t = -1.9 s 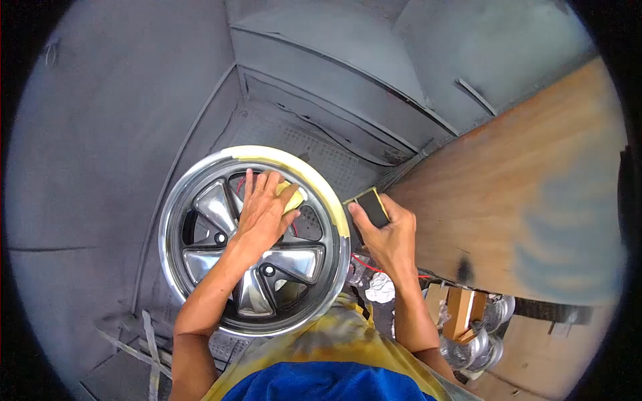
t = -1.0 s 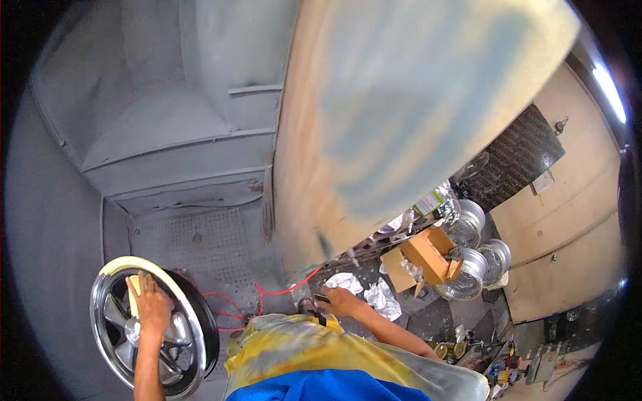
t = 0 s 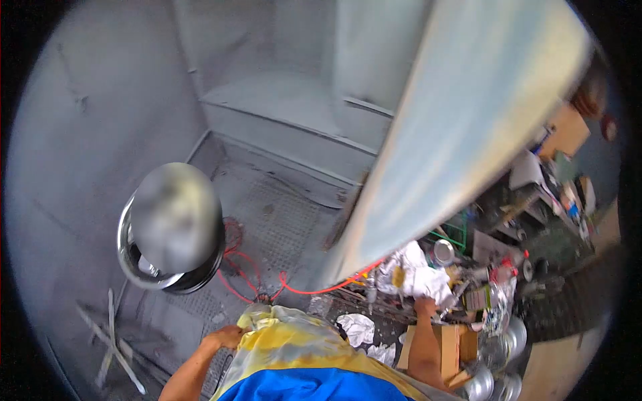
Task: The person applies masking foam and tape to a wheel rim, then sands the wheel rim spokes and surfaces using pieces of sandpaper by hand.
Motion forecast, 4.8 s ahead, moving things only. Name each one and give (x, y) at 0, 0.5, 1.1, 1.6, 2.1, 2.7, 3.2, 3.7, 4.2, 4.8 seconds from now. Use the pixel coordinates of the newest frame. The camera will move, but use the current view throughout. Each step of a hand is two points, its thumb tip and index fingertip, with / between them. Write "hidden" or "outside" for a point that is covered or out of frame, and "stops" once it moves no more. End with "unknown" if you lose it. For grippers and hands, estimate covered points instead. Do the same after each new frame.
purple sandpaper piece: hidden hidden hidden hidden hidden (235, 240) (198, 229) (188, 223) (186, 229) (193, 216)
left hand: (253, 332)/(246, 338) (258, 303)/(255, 304) (180, 230)/(182, 224) (187, 233)/(192, 214) (193, 236)/(193, 205) (183, 248)/(192, 232) (184, 236)/(189, 237) (174, 226)/(180, 219) (177, 226)/(182, 220) (176, 213)/(177, 202)
right hand: (416, 300)/(422, 301) (433, 317)/(439, 319) (313, 334)/(320, 335) (276, 341)/(280, 339) (273, 323)/(282, 323) (233, 236)/(237, 238) (198, 229)/(200, 229) (188, 229)/(189, 224) (189, 226)/(192, 224) (192, 211)/(194, 208)

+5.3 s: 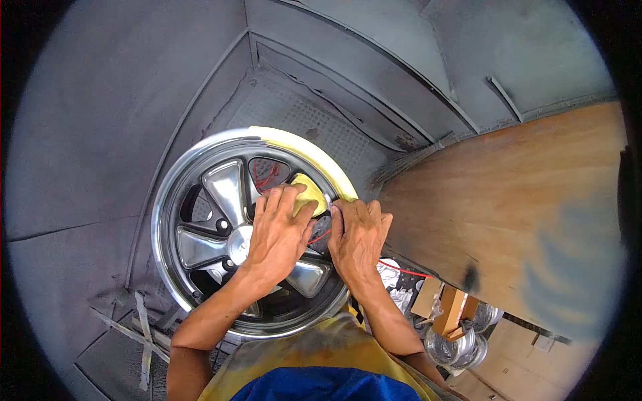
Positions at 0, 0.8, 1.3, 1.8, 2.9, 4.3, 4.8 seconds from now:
right hand: (335, 211)/(337, 207) (329, 199)/(330, 197) (330, 209)/(332, 207) stops

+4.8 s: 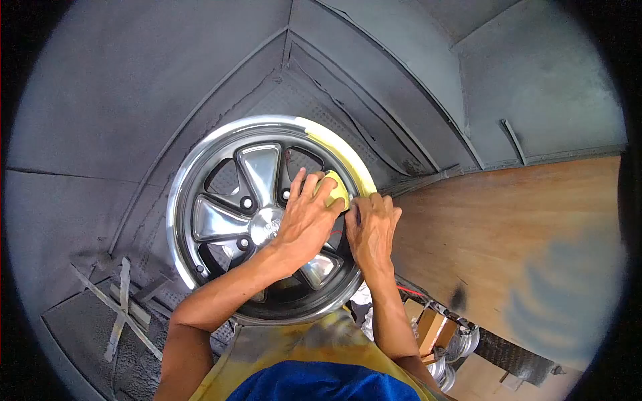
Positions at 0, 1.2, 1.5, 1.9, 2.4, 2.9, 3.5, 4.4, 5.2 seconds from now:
left hand: (330, 217)/(338, 203) (333, 215)/(337, 206) (333, 216)/(338, 207) (333, 216)/(338, 206) (333, 217)/(338, 207) (333, 217)/(338, 207) (332, 217)/(338, 206) (331, 215)/(339, 203) (356, 231)/(355, 194)
right hand: (351, 207)/(354, 203) (352, 204)/(354, 199) (353, 206)/(354, 201) (352, 210)/(354, 205) (352, 210)/(353, 202) (352, 208)/(353, 200) (352, 210)/(355, 208) (352, 211)/(355, 209) (398, 228)/(396, 226)

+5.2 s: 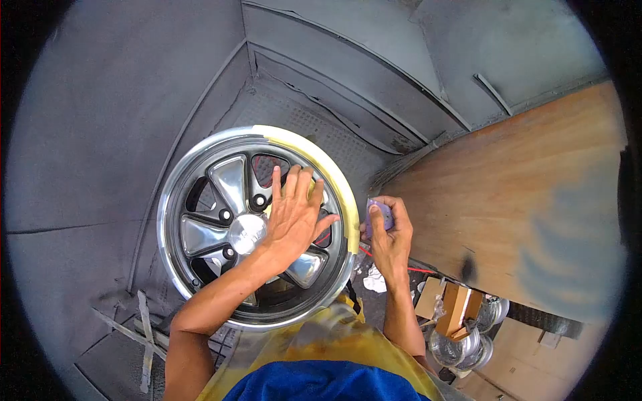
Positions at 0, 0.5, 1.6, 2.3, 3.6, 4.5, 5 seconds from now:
chrome five-spoke wheel rim with yellow tape: (249, 233) (251, 240) (243, 248) (235, 283) (237, 273) stops
purple sandpaper piece: (378, 216) (389, 218) (307, 293) (295, 314) (292, 314) stops
left hand: (333, 219)/(322, 183) (340, 248)/(331, 215) (305, 305)/(281, 307) (206, 320)/(188, 324) (208, 319)/(197, 317) stops
right hand: (372, 208)/(371, 207) (381, 208)/(383, 211) (311, 299)/(302, 295) (310, 314)/(291, 317) (308, 312)/(291, 316) stops

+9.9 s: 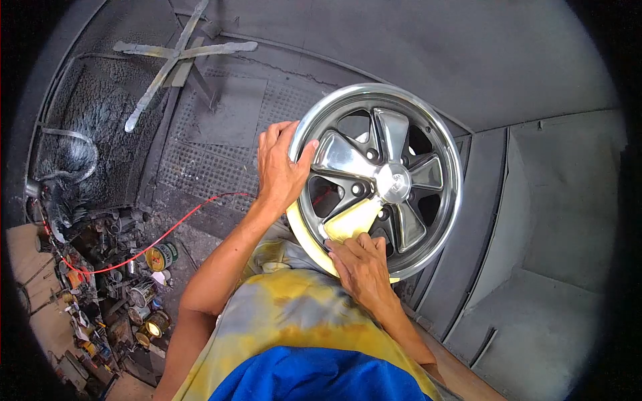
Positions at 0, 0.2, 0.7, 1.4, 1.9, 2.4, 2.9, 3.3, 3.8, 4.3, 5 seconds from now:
purple sandpaper piece: (328, 244) (326, 242) (322, 234) (324, 238) (324, 239) (386, 249) (328, 260) (361, 248) (375, 246) (363, 236) (335, 291)
left hand: (312, 144)/(298, 124) (312, 144)/(298, 124) (312, 145)/(298, 125) (311, 148)/(297, 127) (312, 149)/(297, 128) (314, 147)/(299, 126) (312, 140)/(298, 120) (318, 134)/(303, 114) (319, 198)/(314, 176) (325, 245)/(316, 220) (319, 307)/(333, 278)
right hand: (333, 258)/(330, 241) (329, 255)/(326, 240) (323, 249)/(321, 232) (328, 252)/(323, 236) (327, 251)/(325, 236) (382, 253)/(386, 247) (332, 266)/(324, 227) (356, 251)/(361, 242) (362, 242)/(372, 235) (352, 238)/(359, 229) (330, 289)/(332, 282)

